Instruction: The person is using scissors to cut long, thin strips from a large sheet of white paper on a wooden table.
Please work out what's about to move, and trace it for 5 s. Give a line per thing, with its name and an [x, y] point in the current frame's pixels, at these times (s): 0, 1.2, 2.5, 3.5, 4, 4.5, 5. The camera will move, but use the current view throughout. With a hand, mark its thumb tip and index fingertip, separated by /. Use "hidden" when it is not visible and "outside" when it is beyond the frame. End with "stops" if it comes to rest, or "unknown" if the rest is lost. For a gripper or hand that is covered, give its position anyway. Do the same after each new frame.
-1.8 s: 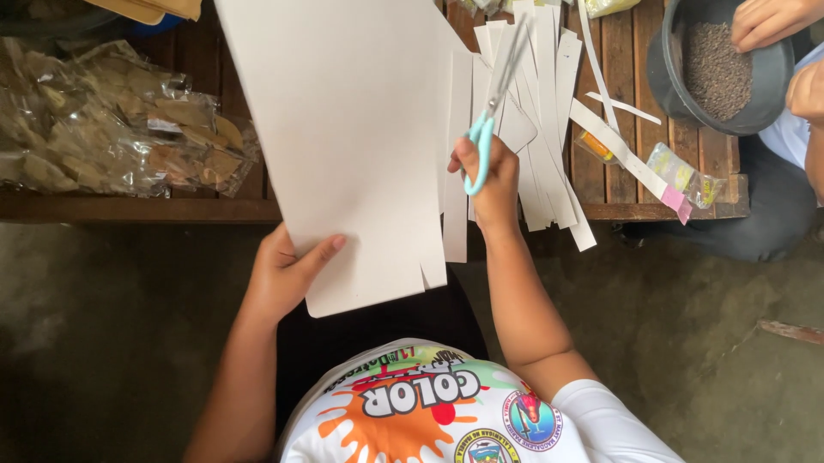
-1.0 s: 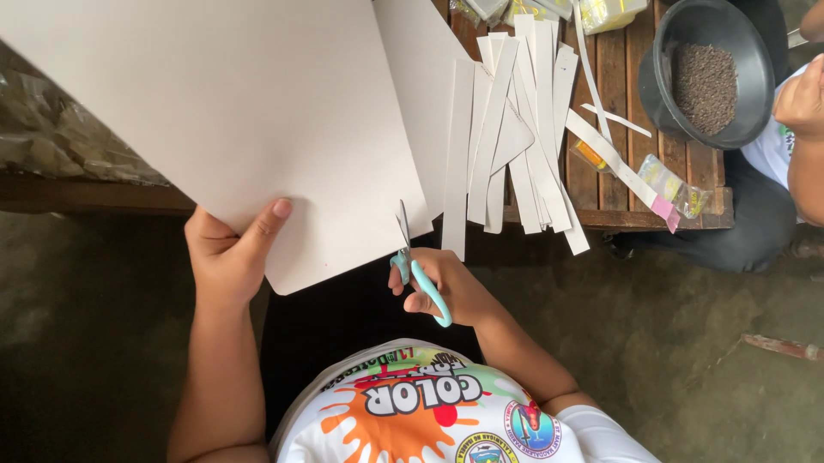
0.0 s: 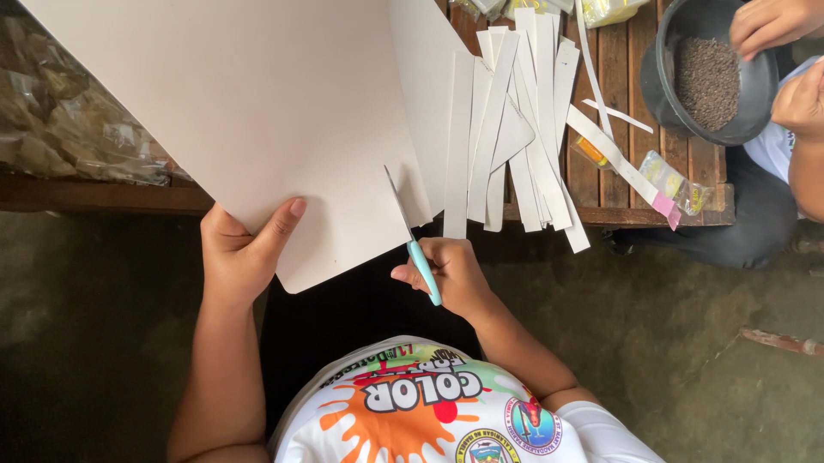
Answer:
large white paper sheet: [270, 103] [322, 114] [357, 123] [382, 133] [380, 133] [387, 150] [370, 149]
scissors with light blue handles: [409, 234] [424, 228] [441, 211] [453, 195] [454, 194] [466, 174] [457, 157]
left hand: [297, 207]/[285, 199] [328, 229]/[320, 227] [359, 245]/[349, 241] [370, 257]/[364, 252] [372, 259]/[367, 254] [372, 274]/[369, 270] [364, 274]/[360, 271]
right hand: [393, 271]/[417, 281] [396, 263]/[420, 278] [413, 247]/[426, 244] [417, 225]/[448, 257] [424, 226]/[441, 239] [424, 210]/[453, 235] [422, 193]/[447, 231]

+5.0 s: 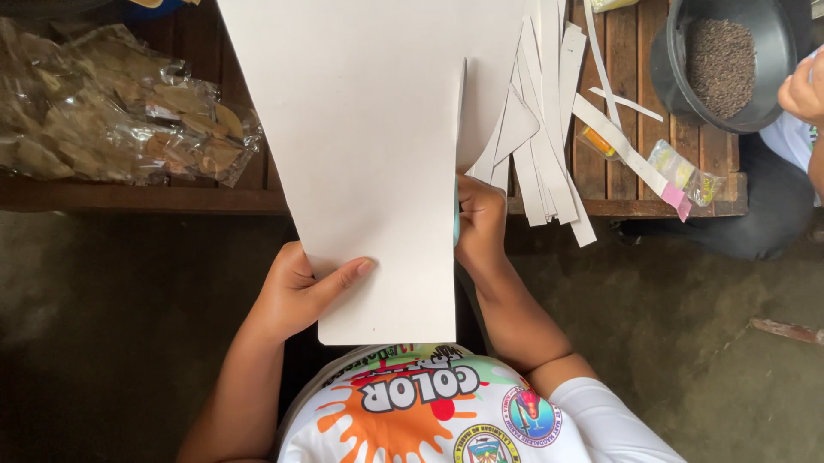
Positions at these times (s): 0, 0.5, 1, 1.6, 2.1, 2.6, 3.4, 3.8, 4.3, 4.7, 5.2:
large white paper sheet: [367, 141] [372, 144] [372, 145] [377, 145] [384, 133] [262, 110] [251, 108] [270, 126] [269, 28] [321, 29] [331, 45]
scissors with light blue handles: [457, 148] [465, 135] [467, 104] [467, 97] [461, 134] [498, 75] [449, 150] [476, 142] [498, 194] [430, 219] [427, 216]
white paper sheet: [390, 87] [390, 87] [390, 87] [390, 87] [390, 87] [390, 87] [390, 87] [408, 87] [476, 147] stops
pile of white paper strips: [538, 126] [538, 126] [538, 126] [538, 126] [538, 126] [538, 126] [534, 104] [547, 109] stops
long white paper strip: hidden hidden [495, 65] [495, 65] [495, 65] [495, 65] [495, 65] [470, 68] [492, 92] stops
left hand: [363, 271]/[359, 267] [362, 276]/[361, 269] [366, 280]/[364, 277] [364, 278]/[362, 276] [363, 261]/[360, 263] [304, 228]/[294, 219] [307, 230]/[296, 221] [313, 240]/[303, 224] [314, 157]/[292, 123] [320, 129]/[307, 120] [344, 138]/[331, 141]
right hand: [421, 186]/[447, 226] [426, 181]/[449, 213] [425, 162]/[467, 204] [426, 143]/[454, 187] [432, 122]/[452, 163] [450, 108]/[479, 90] [450, 188]/[475, 166] [487, 172]/[509, 151] [455, 243]/[471, 215] [402, 275]/[415, 247] [399, 264]/[412, 242]

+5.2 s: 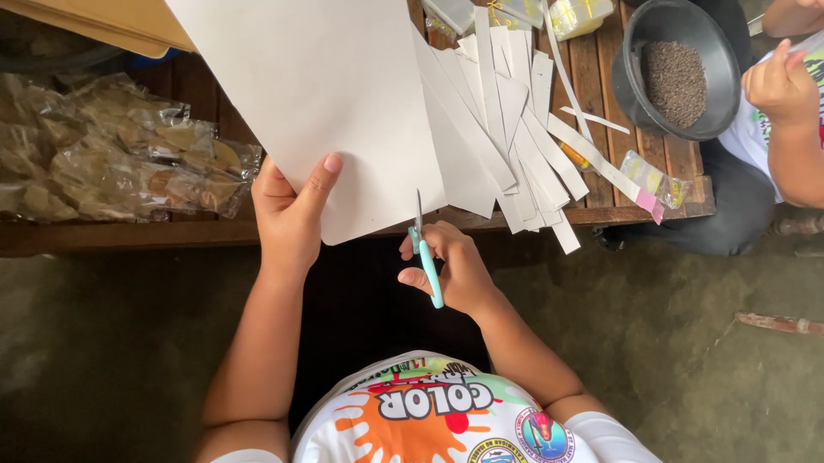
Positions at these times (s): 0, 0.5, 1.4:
large white paper sheet: [322, 77] [329, 84] [338, 82]
left hand: [336, 159]/[325, 163] [350, 163]/[329, 162] [378, 174]/[344, 160]
right hand: [393, 275]/[405, 255] [396, 270]/[415, 271] [399, 264]/[422, 271]

